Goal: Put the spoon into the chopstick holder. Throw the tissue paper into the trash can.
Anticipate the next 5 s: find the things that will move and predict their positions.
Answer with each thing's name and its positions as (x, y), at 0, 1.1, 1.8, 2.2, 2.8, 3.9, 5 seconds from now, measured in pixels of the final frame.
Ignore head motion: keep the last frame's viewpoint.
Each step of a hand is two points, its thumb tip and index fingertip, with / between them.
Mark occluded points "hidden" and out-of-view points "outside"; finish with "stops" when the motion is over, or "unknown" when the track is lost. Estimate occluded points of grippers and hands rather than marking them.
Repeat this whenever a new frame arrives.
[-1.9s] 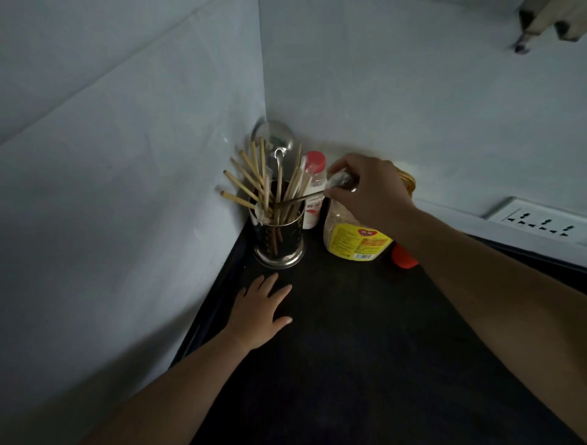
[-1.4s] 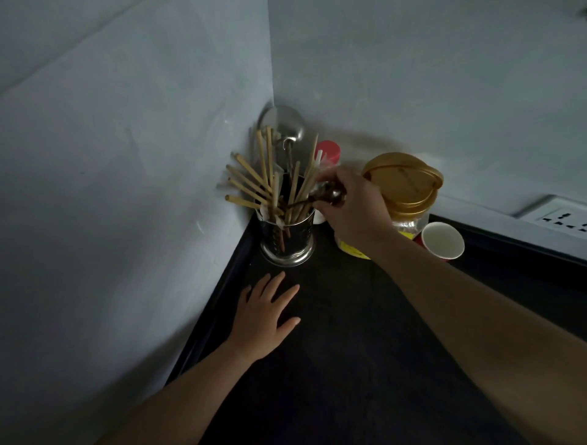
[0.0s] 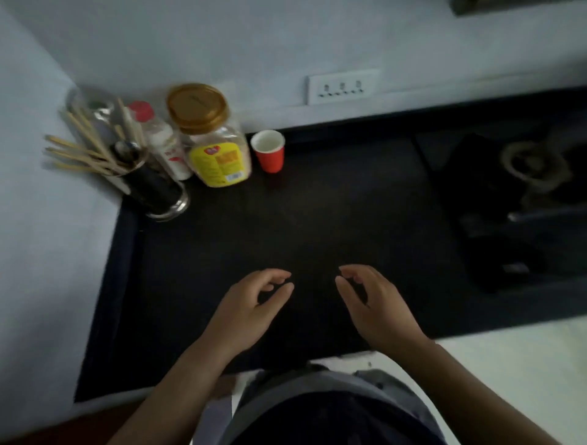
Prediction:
left hand: (291, 285)/(296, 272) outside outside outside outside outside outside
right hand: (335, 276)/(337, 261) outside outside outside outside outside outside

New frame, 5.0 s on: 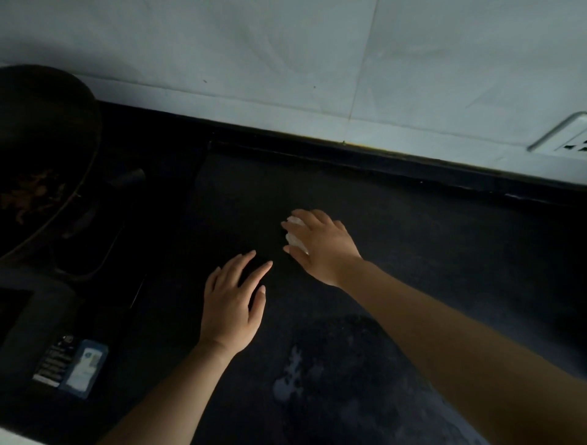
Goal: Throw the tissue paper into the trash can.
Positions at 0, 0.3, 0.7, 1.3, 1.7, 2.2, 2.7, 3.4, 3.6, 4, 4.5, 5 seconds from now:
larger crumpled white tissue: (295, 241) (294, 251) (324, 301) outside outside hidden hidden hidden hidden hidden outside outside
smaller crumpled white tissue: (295, 226) (295, 243) (328, 294) outside hidden hidden hidden hidden hidden hidden hidden outside
left hand: (261, 287)/(267, 262) (260, 287)/(266, 264) (265, 294)/(266, 268) outside outside unknown
right hand: (286, 246)/(283, 215) (287, 258)/(288, 235) (313, 295)/(323, 274) outside unknown

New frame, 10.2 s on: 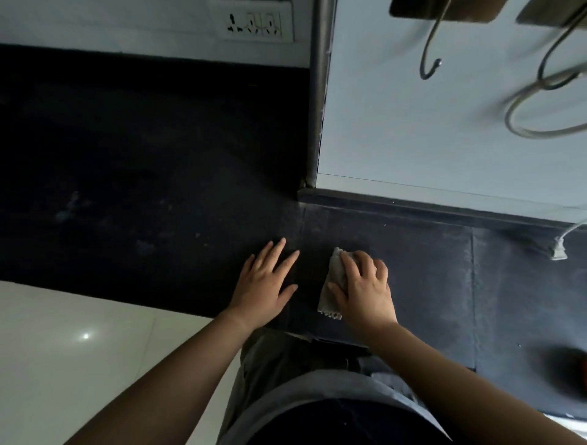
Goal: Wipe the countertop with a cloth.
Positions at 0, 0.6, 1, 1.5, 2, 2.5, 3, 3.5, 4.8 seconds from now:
gray cleaning cloth: (341, 283) (255, 273) (210, 246) (191, 242) (186, 213) (181, 227) (158, 233) (130, 244) (100, 217)
left hand: (296, 282)/(296, 247) (209, 285)/(207, 252) (102, 275)/(104, 247) (87, 270)/(99, 245) (89, 271)/(98, 246) (87, 269)/(98, 244) (86, 271)/(98, 245) (51, 265)/(70, 239) (8, 229)/(26, 207)
right hand: (331, 281)/(344, 250) (242, 272)/(239, 243) (177, 247)/(184, 226) (169, 241)/(178, 223) (167, 210)/(175, 193) (162, 229)/(168, 216) (137, 235)/(146, 221) (106, 247)/(115, 231) (80, 208)/(94, 194)

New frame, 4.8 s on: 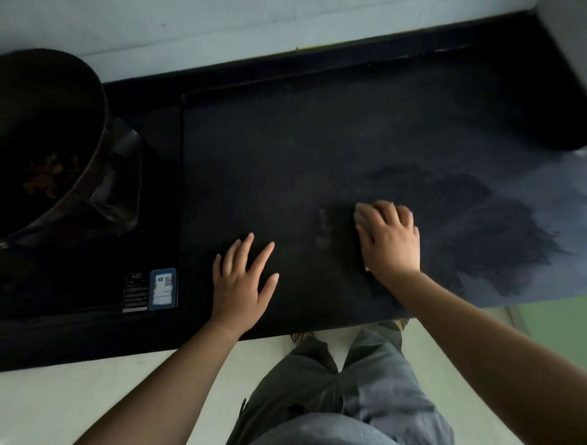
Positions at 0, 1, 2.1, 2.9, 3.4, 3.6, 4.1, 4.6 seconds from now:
gray cleaning cloth: (372, 229) (307, 217) (382, 244) (524, 214) (505, 182) (471, 184) (545, 211) (573, 261)
left hand: (274, 274)/(269, 246) (271, 274)/(263, 246) (272, 285)/(260, 256) (471, 270)/(446, 243) (469, 266)/(446, 238) stops
right hand: (360, 223)/(362, 206) (294, 218)/(293, 196) (369, 246)/(366, 226) (508, 209)/(503, 189) (495, 176)/(486, 160) (459, 184)/(451, 164) (532, 206)/(530, 186) (565, 252)/(563, 230)

